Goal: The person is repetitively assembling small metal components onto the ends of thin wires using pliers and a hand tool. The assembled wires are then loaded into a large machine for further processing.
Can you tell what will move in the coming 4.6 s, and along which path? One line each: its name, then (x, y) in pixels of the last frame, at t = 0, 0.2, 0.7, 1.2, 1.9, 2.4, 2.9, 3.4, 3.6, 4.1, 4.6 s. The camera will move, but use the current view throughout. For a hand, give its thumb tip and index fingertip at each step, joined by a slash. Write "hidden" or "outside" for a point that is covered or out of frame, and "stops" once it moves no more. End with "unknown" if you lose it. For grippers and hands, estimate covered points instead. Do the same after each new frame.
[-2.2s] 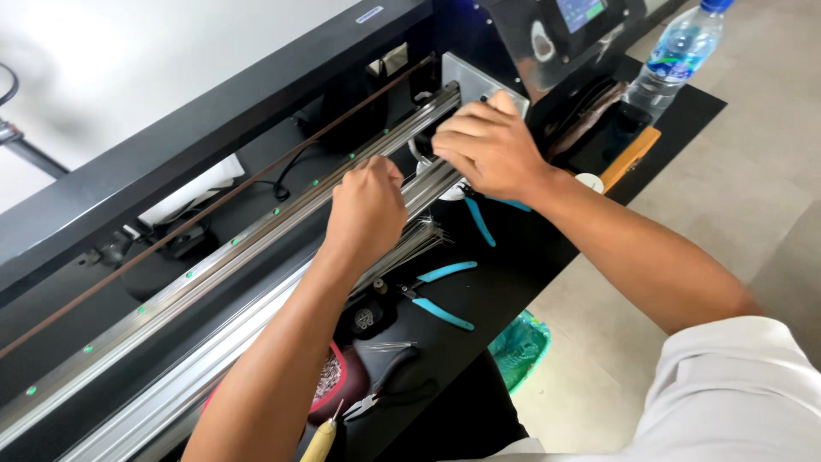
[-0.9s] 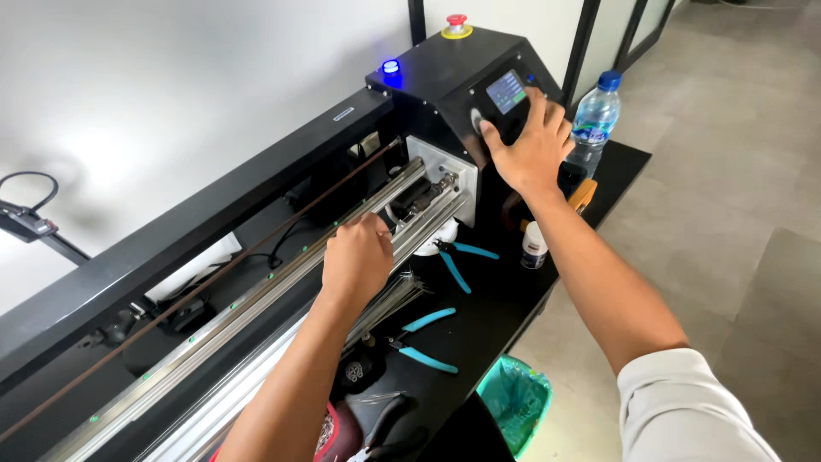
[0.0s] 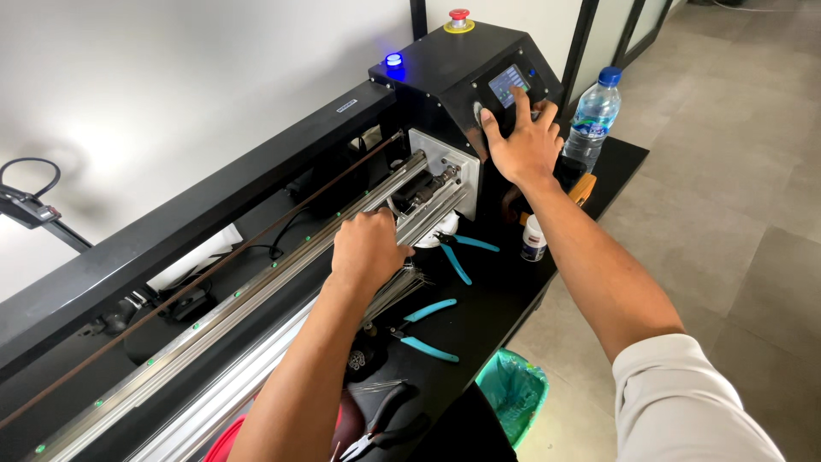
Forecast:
left hand: (401, 253)/(383, 236) (398, 255)/(382, 227) (403, 225)/(388, 206) (400, 224)/(387, 203) (394, 225)/(384, 206) (394, 224)/(383, 205) (395, 224)/(386, 199) (413, 240)/(393, 201) (409, 249)/(393, 199) stops
right hand: (483, 111)/(512, 94) (483, 112)/(510, 96) (479, 99)/(512, 92) stops

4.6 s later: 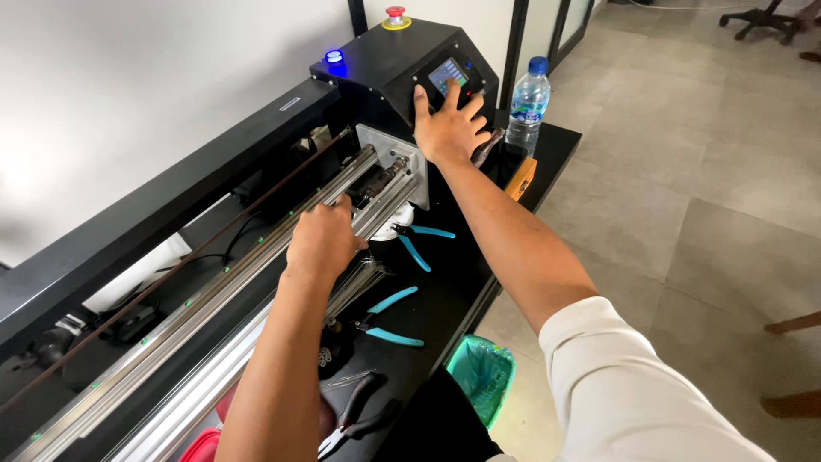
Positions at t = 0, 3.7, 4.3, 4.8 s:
thin metal wire: hidden (145, 400) (174, 375) (223, 332)
left hand: (364, 246)/(339, 196) (131, 419)/(130, 416) (159, 390)/(161, 390) (211, 342)/(210, 344)

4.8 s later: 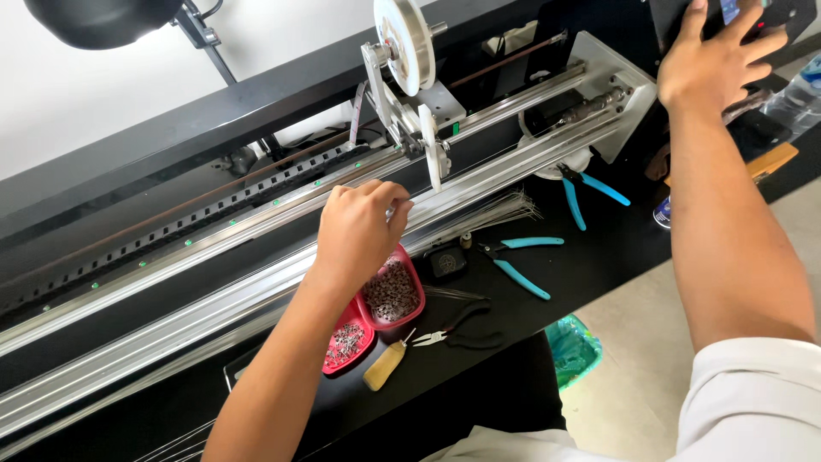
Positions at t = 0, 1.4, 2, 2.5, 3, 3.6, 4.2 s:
blue-handled cutters: (584, 190) (584, 190) (584, 190) (584, 190) (578, 182) (592, 139) (586, 136)
thin metal wire: (418, 196) (513, 149) (539, 136) hidden hidden hidden hidden
left hand: (406, 201)/(404, 202) (489, 156)/(491, 163) (521, 142)/(518, 146) (530, 139)/(526, 140) (527, 135)/(527, 129) (522, 135)/(527, 119) (522, 135)/(527, 116)
right hand: (706, 3)/(756, 1) (703, 4)/(759, 3) (704, 2)/(746, 8) (706, 23)/(783, 12) (571, 202)/(599, 171) (591, 144)/(583, 137) (588, 141)/(574, 142)

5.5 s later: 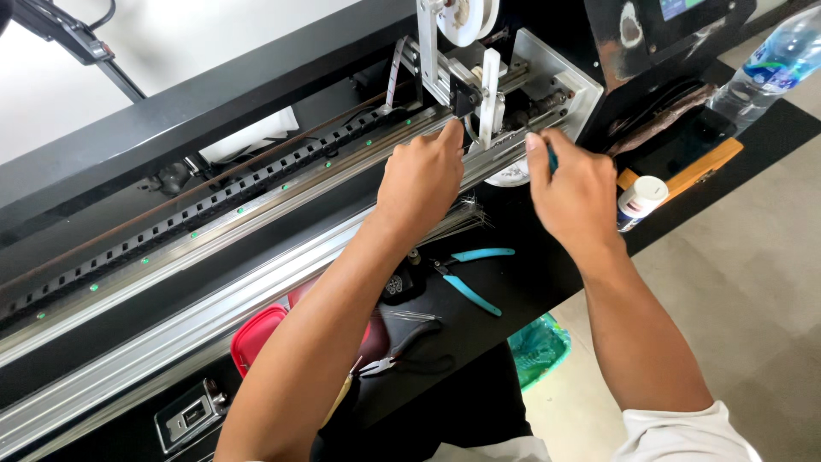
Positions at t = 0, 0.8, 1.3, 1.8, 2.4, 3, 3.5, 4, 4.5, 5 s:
blue-handled cutters: (549, 154) (429, 340) hidden hidden hidden hidden hidden hidden hidden hidden
thin metal wire: hidden (256, 249) outside outside outside hidden hidden hidden outside outside
left hand: (453, 151)/(454, 134) (182, 287)/(199, 296) outside outside outside outside outside outside outside outside
right hand: (531, 146)/(530, 147) (268, 306)/(253, 279) outside outside outside outside outside outside outside outside

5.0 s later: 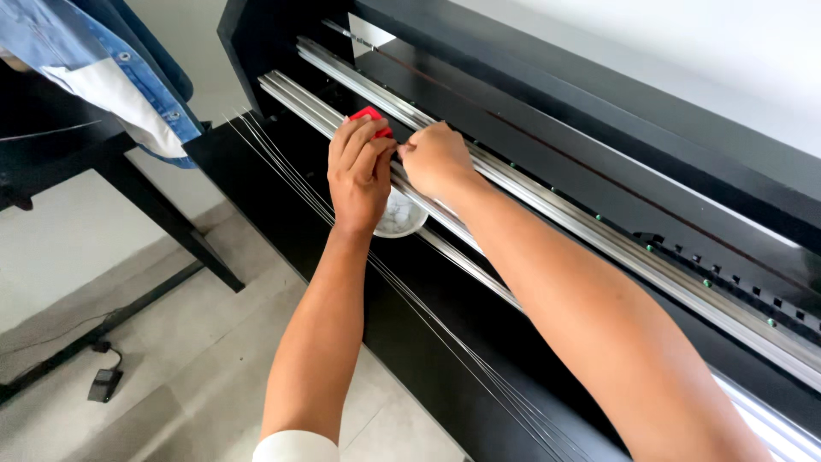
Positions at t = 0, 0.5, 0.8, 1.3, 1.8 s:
thin metal wire: (399, 149) (399, 149) (394, 149) (480, 201) (483, 196)
left hand: (396, 139)/(394, 144) (392, 140)/(392, 145) (386, 141)/(386, 144) (348, 161)/(342, 165) (353, 158)/(359, 188)
right hand: (406, 151)/(406, 157) (406, 148)/(406, 162) (401, 158)/(406, 164) (394, 202)/(387, 178) (379, 159)/(406, 144)

